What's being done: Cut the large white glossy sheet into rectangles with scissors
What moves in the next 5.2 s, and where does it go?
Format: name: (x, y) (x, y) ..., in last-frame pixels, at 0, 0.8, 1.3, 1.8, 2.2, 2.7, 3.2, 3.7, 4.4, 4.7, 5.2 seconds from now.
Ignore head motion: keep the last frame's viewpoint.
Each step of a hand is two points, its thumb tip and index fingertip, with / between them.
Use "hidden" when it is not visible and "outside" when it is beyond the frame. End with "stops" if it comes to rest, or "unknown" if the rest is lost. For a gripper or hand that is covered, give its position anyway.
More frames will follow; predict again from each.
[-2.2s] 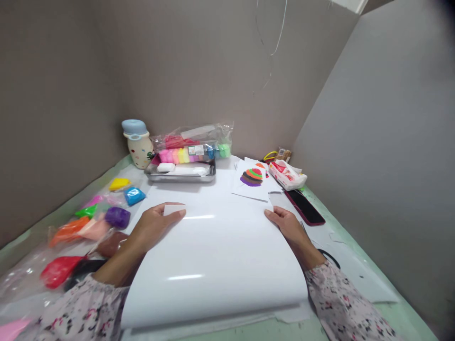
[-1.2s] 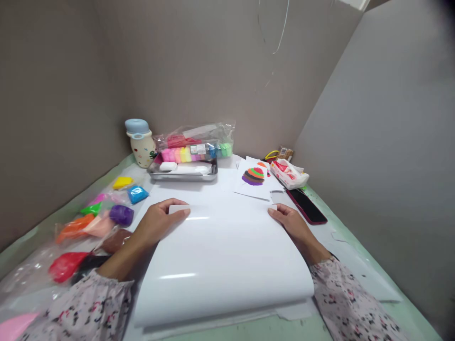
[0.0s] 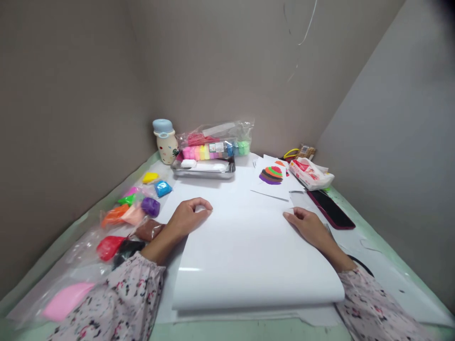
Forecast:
large white glossy sheet: (253, 252) (247, 247) (247, 248) (249, 252) (250, 258) (248, 260) (247, 259) (248, 259) (248, 261) stops
left hand: (211, 211)/(210, 211) (211, 212)/(211, 212) (212, 217)/(214, 218) (226, 231)/(217, 223) (224, 233)/(216, 221) (224, 234)/(215, 217) (224, 234)/(214, 216) (225, 236)/(215, 217) (225, 245)/(214, 221) (218, 243)/(215, 233) (226, 257)/(218, 265)
right hand: (285, 214)/(290, 222) (283, 215)/(282, 206) (282, 217)/(277, 219) (277, 227)/(279, 228) (273, 237)/(275, 220) (275, 237)/(276, 220) (275, 236)/(277, 219) (271, 237)/(275, 221) stops

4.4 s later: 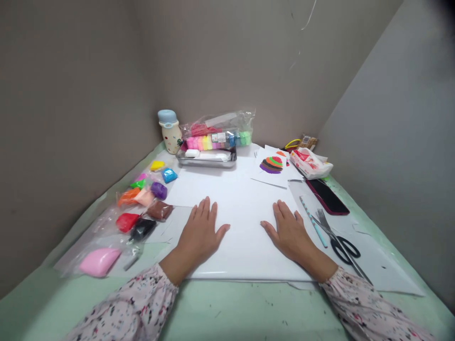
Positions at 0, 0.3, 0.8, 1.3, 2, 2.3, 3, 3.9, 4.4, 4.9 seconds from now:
large white glossy sheet: (245, 239) (244, 239) (245, 239) (245, 239) (241, 236) (243, 234) (243, 232) (244, 232) (245, 231) (253, 226)
left hand: (224, 224)/(214, 204) (217, 222)/(215, 213) (224, 232)/(217, 238) (212, 240)/(214, 233) (200, 251)/(205, 231) (199, 250)/(205, 231) (198, 251)/(206, 232) (200, 200)/(198, 193) (211, 195)/(205, 189) (215, 187)/(207, 180)
right hand: (264, 221)/(273, 205) (265, 221)/(274, 205) (265, 221)/(273, 205) (265, 221)/(274, 205) (264, 220)/(273, 205) (270, 210)/(273, 197) (213, 299)/(210, 259) (220, 288)/(221, 252) (214, 290)/(220, 252) (298, 198)/(301, 188)

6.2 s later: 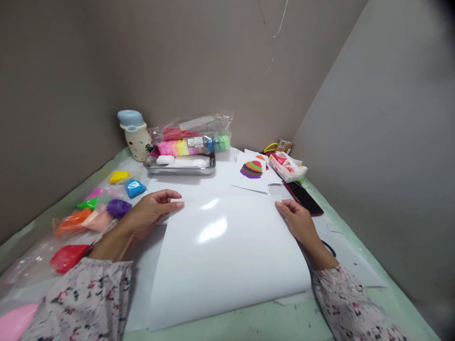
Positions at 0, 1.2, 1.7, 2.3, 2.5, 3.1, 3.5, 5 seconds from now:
large white glossy sheet: (227, 248) (220, 231) (219, 232) (218, 230) (218, 231) (218, 226) (220, 228) (224, 232)
left hand: (186, 204)/(180, 199) (178, 196)/(171, 193) (176, 198)/(173, 196) (175, 199)/(177, 195) (175, 199)/(177, 194) (188, 204)/(189, 200) unknown
right hand: (276, 203)/(277, 209) (257, 193)/(257, 198) (255, 195)/(255, 199) (254, 197)/(253, 190) (253, 198)/(251, 195) (246, 204)/(247, 196) (237, 210)/(240, 202) (244, 206)/(243, 198)

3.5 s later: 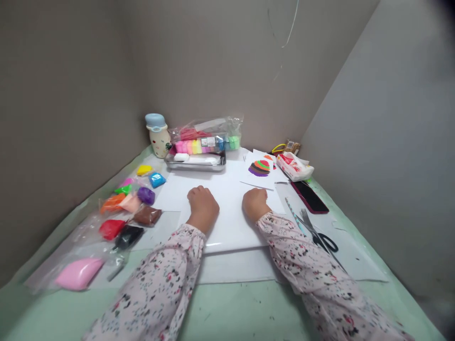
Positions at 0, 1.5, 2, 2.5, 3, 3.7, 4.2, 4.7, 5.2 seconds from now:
right hand: (244, 204)/(247, 197) (251, 200)/(251, 193) (245, 202)/(245, 191) (205, 270)/(201, 263) (239, 267)/(227, 261) (292, 266)/(279, 253) (230, 197)/(235, 186) (246, 200)/(253, 190) (245, 200)/(253, 190)

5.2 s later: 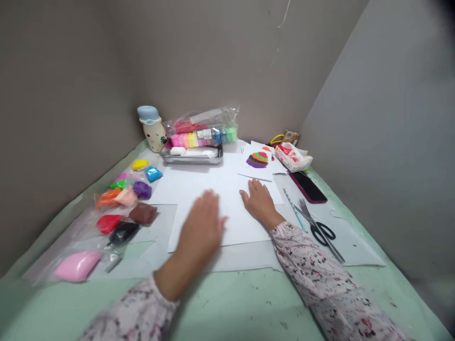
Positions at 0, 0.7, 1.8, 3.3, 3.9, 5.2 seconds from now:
left hand: (223, 222)/(216, 202) (227, 285)/(219, 243) (218, 194)/(210, 182) (219, 194)/(210, 181) (218, 194)/(210, 182) (233, 194)/(233, 184)

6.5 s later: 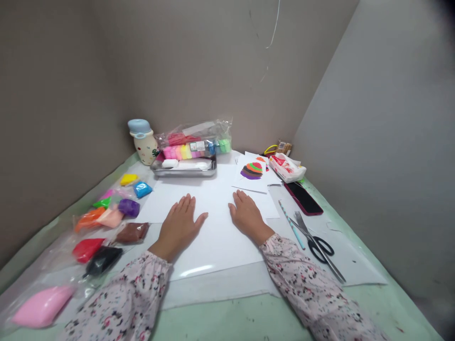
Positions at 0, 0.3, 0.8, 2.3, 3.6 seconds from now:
left hand: (204, 214)/(194, 199) (200, 220)/(187, 203) (239, 297)/(228, 251) (212, 229)/(205, 211) (212, 227)/(205, 210)
right hand: (231, 205)/(234, 193) (231, 205)/(234, 194) (231, 206)/(234, 195) (220, 243)/(216, 233) (250, 231)/(245, 215)

